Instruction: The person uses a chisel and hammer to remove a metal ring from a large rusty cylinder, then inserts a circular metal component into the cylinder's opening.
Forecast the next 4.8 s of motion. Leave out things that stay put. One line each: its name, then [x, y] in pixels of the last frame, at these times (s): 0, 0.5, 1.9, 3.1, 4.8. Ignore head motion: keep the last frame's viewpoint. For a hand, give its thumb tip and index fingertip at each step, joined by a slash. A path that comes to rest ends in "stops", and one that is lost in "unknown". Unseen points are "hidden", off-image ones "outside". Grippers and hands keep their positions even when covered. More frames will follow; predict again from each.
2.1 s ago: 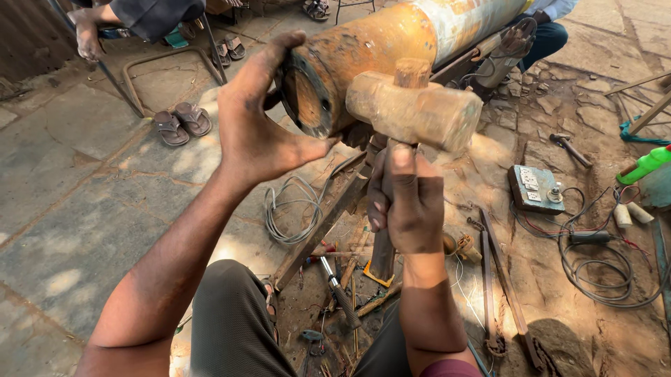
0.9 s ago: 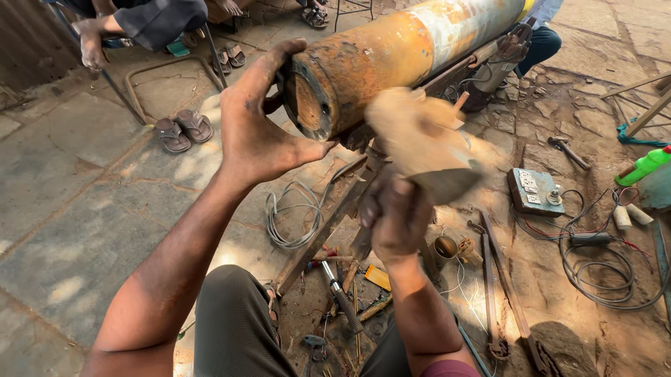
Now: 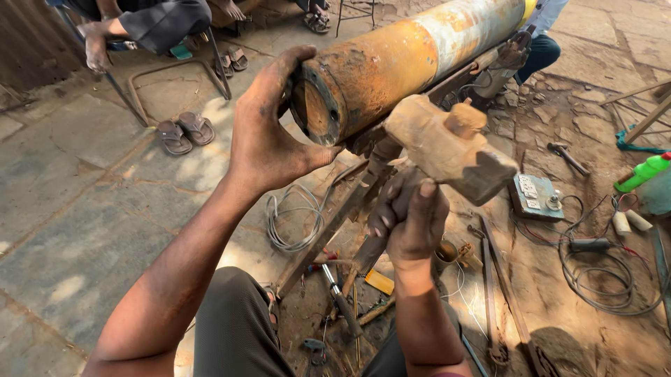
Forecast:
large rusty metal cylinder with yellow end: [421, 54] [425, 55] [454, 77] hidden [441, 42]
short sledgehammer: [449, 150] [469, 166] [353, 332] [370, 344] [370, 336]
round metal end cap: [315, 105] [317, 100] [554, 162] hidden hidden
rusty swivel tripod stand: [383, 141] [383, 141] [399, 105] [350, 218] [415, 100]
left hand: [345, 140]/[310, 49] [347, 132]/[307, 53] [541, 214]/[541, 145] [340, 248]/[336, 241] [234, 18]/[224, 14]
right hand: [433, 187]/[395, 193] [465, 203]/[416, 212] [380, 330]/[364, 338] [364, 360]/[375, 367] [629, 30]/[615, 26]

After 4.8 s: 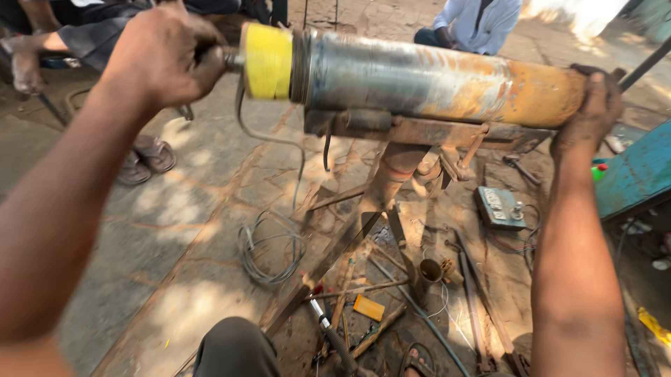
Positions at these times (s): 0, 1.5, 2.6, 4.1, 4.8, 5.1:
large rusty metal cylinder with yellow end: [440, 82] [402, 89] [440, 85] [436, 84] [411, 85] [414, 87]
rusty swivel tripod stand: [414, 136] [397, 140] [408, 137] stops
right hand: [599, 75]/[585, 70] [585, 64]/[563, 50] [580, 66]/[554, 61] [567, 70]/[545, 67] [604, 50]/[574, 40] [635, 53]/[585, 38]

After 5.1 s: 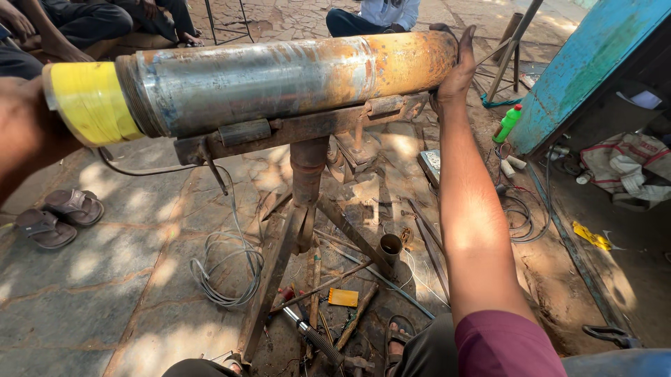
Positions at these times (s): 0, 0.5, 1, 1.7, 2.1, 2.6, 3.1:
large rusty metal cylinder with yellow end: [294, 80] [318, 73] [331, 95] [303, 83] [300, 81] [305, 82] [317, 74]
rusty swivel tripod stand: [309, 128] [316, 123] [299, 177] [308, 151] [305, 143] stops
left hand: [94, 131]/[73, 105] [155, 74]/[144, 29] [411, 81]/[404, 122] [240, 37]/[232, 100] [212, 30]/[190, 96] [225, 39]/[200, 94] [283, 104]/[206, 45]
right hand: [481, 3]/outside [509, 62]/[487, 46] [481, 207]/[452, 152] [370, 277]/[380, 256] [373, 290]/[384, 268] [370, 287]/[382, 266] [359, 274]/[368, 254]

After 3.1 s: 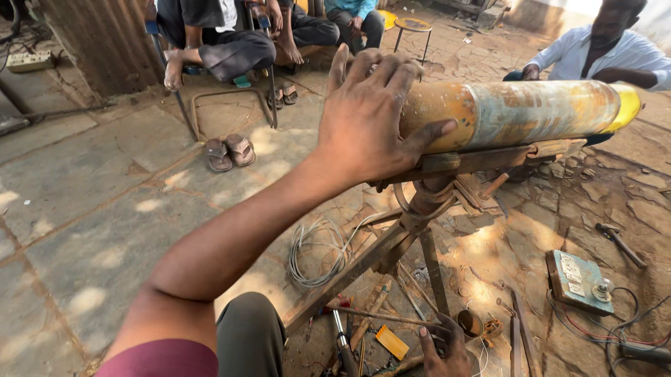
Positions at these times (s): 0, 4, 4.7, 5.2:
large rusty metal cylinder with yellow end: [493, 113] [441, 171] [463, 188] [473, 176]
round metal end cap: hidden [376, 207] [433, 223] [426, 216]
left hand: [448, 127]/[411, 64] [380, 142]/[389, 123] [436, 264]/[439, 185] [431, 238]/[430, 165]
right hand: [425, 328]/[443, 316] outside outside [367, 372]/outside

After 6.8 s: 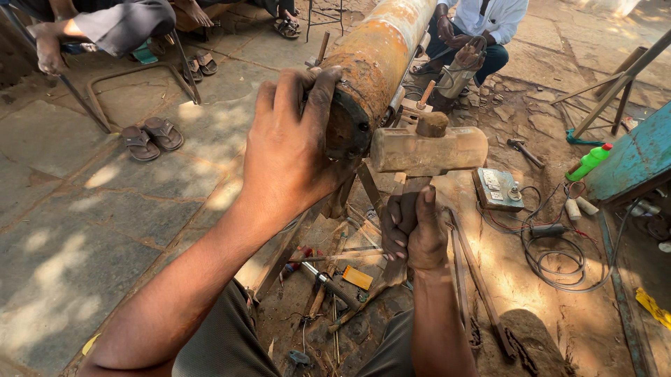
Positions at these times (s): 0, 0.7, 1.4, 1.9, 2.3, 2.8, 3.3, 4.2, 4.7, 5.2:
large rusty metal cylinder with yellow end: [383, 52] [385, 42] [381, 43] [386, 42] [386, 42] [389, 41] [395, 37] [392, 36] [396, 37] [399, 51]
short sledgehammer: [428, 150] [469, 138] [448, 147] [438, 164] [455, 164] [455, 156] [428, 153] [475, 161] [411, 144] [598, 188]
round metal end cap: [342, 126] [345, 126] [343, 126] [342, 126] [341, 128] [340, 127] [332, 125] [328, 122] [320, 118] [286, 89]
rusty swivel tripod stand: [354, 176] [354, 176] [354, 176] [354, 176] [354, 176] [354, 176] [354, 176] [354, 176] [354, 176] [386, 110]
left hand: [347, 159]/[331, 66] [343, 165]/[330, 68] [343, 163]/[331, 67] [350, 157]/[334, 66] [342, 161]/[332, 69] [354, 157]/[329, 64] [348, 155]/[327, 65] [341, 153]/[327, 67] [334, 152]/[319, 65] [302, 123]/[288, 38]
right hand: [437, 192]/[403, 222] [469, 181]/[429, 183] [449, 184]/[410, 193] [435, 195]/[398, 191] [443, 198]/[404, 186] [445, 192]/[403, 197] [430, 188]/[402, 174] [445, 189]/[402, 193] [421, 184]/[385, 183] [568, 229]/[508, 224]

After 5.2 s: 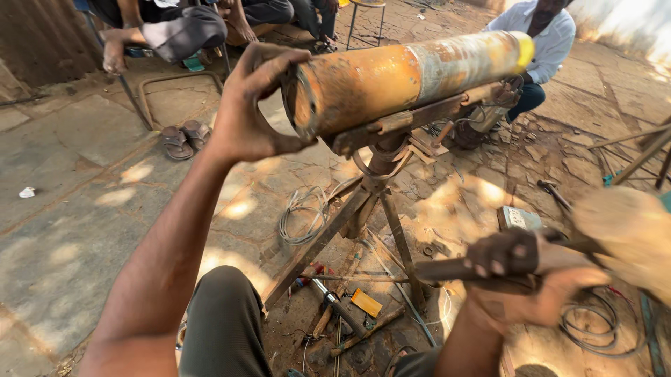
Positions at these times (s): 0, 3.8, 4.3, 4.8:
short sledgehammer: [624, 239] outside outside [624, 263]
round metal end cap: [300, 103] hidden hidden [273, 42]
right hand: [587, 281]/[519, 265] outside outside [625, 278]/[596, 280]

